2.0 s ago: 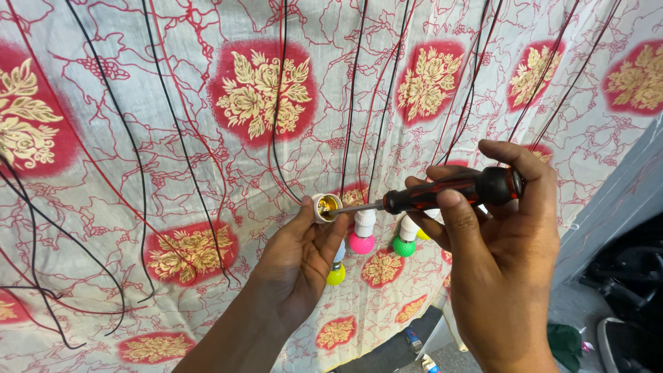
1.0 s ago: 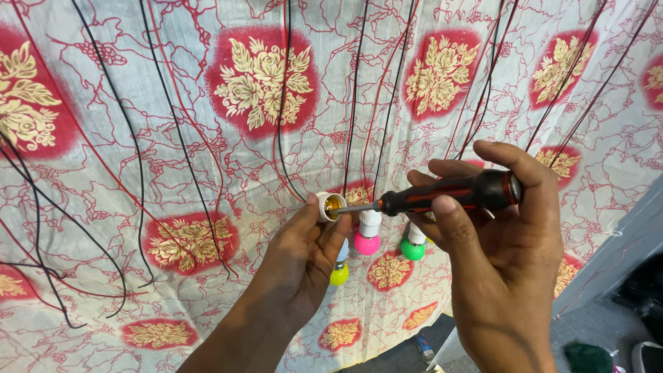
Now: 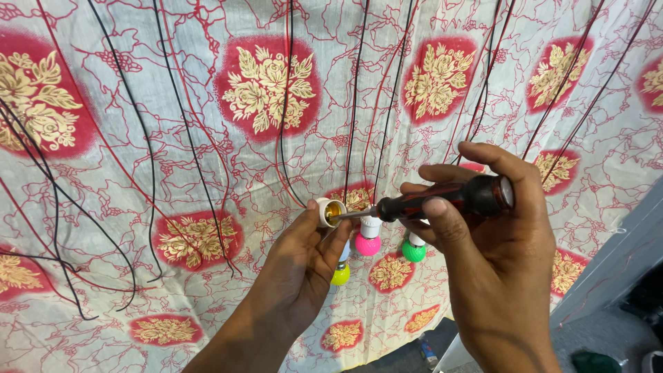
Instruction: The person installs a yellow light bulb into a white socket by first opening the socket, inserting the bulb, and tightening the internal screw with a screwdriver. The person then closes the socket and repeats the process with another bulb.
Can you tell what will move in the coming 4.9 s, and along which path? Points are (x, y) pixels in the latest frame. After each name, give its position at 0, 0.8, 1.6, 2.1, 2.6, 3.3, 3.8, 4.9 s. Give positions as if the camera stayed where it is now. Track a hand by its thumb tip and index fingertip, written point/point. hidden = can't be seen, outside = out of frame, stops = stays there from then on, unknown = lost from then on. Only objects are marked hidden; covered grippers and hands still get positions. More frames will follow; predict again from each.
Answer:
right hand: (433, 202)/(467, 149) (441, 201)/(474, 151) (434, 202)/(478, 130) (445, 198)/(480, 143) (437, 202)/(475, 143) (433, 204)/(478, 138) stops

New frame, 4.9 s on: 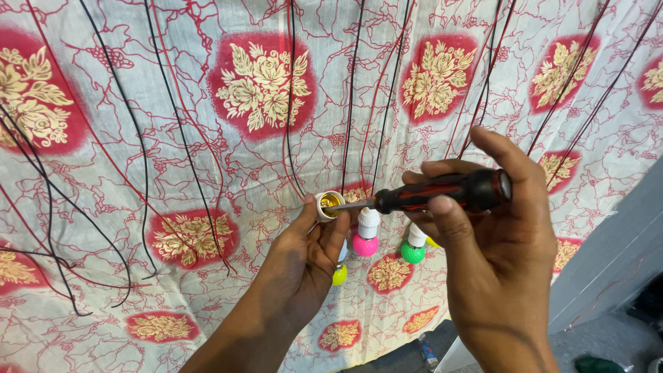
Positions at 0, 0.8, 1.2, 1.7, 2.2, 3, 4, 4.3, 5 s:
black and red screwdriver: (427, 197) (430, 194) (422, 190) (414, 194) (426, 198) (432, 196) (433, 194) (419, 198) (425, 226)
white bulb socket: (329, 205) (333, 209) (327, 210) (322, 209) (325, 210) (333, 211) (330, 213) (325, 215) (305, 233)
left hand: (308, 199)/(336, 205) (313, 204)/(338, 207) (309, 202)/(339, 209) (303, 204)/(327, 207) (303, 206)/(329, 208) (313, 207)/(337, 209) (310, 209)/(338, 212) (307, 210)/(332, 212) (313, 237)/(314, 230)
right hand: (439, 198)/(484, 134) (437, 203)/(489, 124) (433, 197)/(476, 126) (427, 203)/(471, 132) (432, 203)/(477, 136) (438, 204)/(490, 138) (433, 205)/(478, 141) (422, 207)/(466, 133) (458, 208)/(478, 183)

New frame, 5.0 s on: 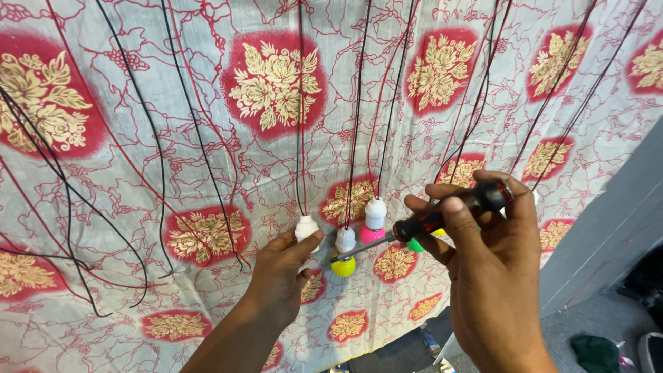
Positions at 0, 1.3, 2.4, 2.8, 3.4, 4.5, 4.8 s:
black and red screwdriver: (427, 222) outside outside outside outside outside outside
left hand: (315, 236)/(315, 229) (332, 360)/(342, 365) outside outside outside outside outside
right hand: (458, 203)/(477, 179) outside outside outside outside outside outside

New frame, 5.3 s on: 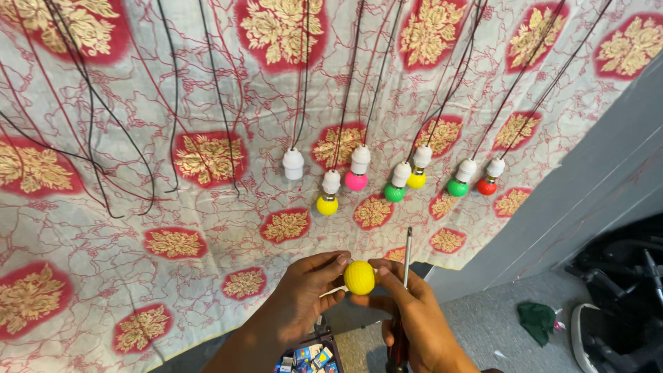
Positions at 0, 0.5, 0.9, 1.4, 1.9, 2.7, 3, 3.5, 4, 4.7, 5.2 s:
black and red screwdriver: (401, 316) (365, 277) (355, 256) (373, 241) (391, 201) (392, 210) (377, 194) (367, 180) (369, 169) (367, 186) (367, 176)
white bulb socket: (293, 165) (293, 165) (290, 160) (300, 169) (323, 144) (324, 151) (314, 154) (303, 164) (303, 164) (309, 168) (311, 166)
yellow light bulb: (359, 278) (339, 240) (331, 220) (352, 203) (359, 168) (373, 185) (360, 172) (355, 163) (355, 162) (351, 178) (354, 164)
left hand: (341, 258)/(354, 261) (311, 216)/(318, 214) (316, 183)/(307, 154) (307, 173)/(307, 162) (310, 145)/(327, 150) (329, 153)/(327, 143) (326, 162)/(326, 143) (314, 181)/(316, 158) (318, 186)/(319, 162) (331, 176)/(329, 167) (325, 165)/(330, 161)
right hand: (381, 272)/(372, 269) (337, 239)/(347, 227) (332, 216)/(339, 209) (356, 198)/(361, 194) (362, 164)/(365, 157) (383, 176)/(371, 170) (341, 169)/(340, 164) (332, 155)/(331, 163) (344, 136)/(338, 150) (351, 151)/(343, 159) (333, 155)/(333, 161)

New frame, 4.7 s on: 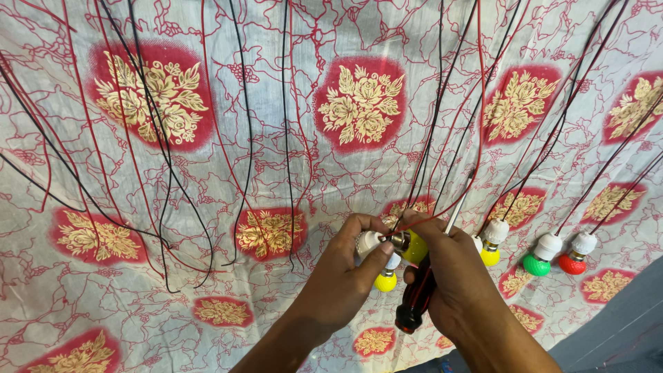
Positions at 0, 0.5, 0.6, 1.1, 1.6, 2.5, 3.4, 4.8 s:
black and red screwdriver: (432, 259) (434, 251) (436, 249) (436, 256) (449, 274) (466, 275) (458, 249) (463, 268)
white bulb socket: (370, 246) (370, 242) (373, 245) (374, 244) (373, 232) (375, 208) (372, 212) (361, 204)
yellow light bulb: (412, 247) (417, 234) (419, 233) (418, 240) (432, 238) (420, 234) (406, 222) (422, 223)
left hand: (391, 249)/(388, 235) (384, 235)/(388, 227) (390, 240)/(391, 225) (394, 249)/(391, 235) (373, 230)/(378, 215) (358, 205)/(373, 208) (359, 199)/(374, 214) (342, 188)/(364, 208)
right hand: (413, 217)/(403, 224) (394, 224)/(392, 229) (394, 224)/(396, 227) (392, 233)/(397, 236) (426, 242)/(420, 219) (417, 243)/(420, 224) (401, 247)/(414, 205) (433, 217)/(426, 205)

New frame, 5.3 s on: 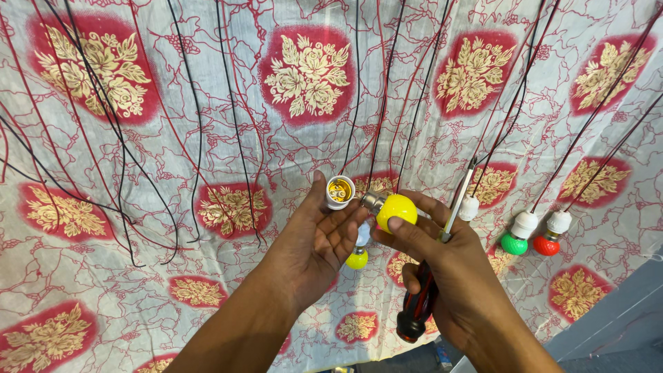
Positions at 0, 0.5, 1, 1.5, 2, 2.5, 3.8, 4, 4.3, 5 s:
black and red screwdriver: (435, 261) (431, 272) (400, 291) (404, 286) (437, 240) (469, 203) (457, 213) (462, 215) (459, 215) (452, 222)
white bulb socket: (339, 192) (343, 192) (354, 189) (344, 187) (335, 192) (335, 192) (350, 196) stops
yellow light bulb: (396, 213) (399, 217) (353, 251) (343, 251) (333, 253) (333, 255) (341, 260) stops
left hand: (317, 177)/(346, 195) (321, 175)/(349, 194) (329, 175)/(370, 196) (319, 175)/(352, 193) (311, 179)/(342, 193) (313, 180)/(349, 196) (324, 183)/(354, 200) stops
right hand: (400, 218)/(402, 203) (426, 207)/(394, 220) (351, 251)/(361, 263) (376, 256)/(367, 210) (434, 222)/(382, 192) (431, 197)/(383, 201) (400, 204)/(381, 204) (406, 200)/(388, 195) (398, 200)/(381, 197) (390, 204)/(379, 197)

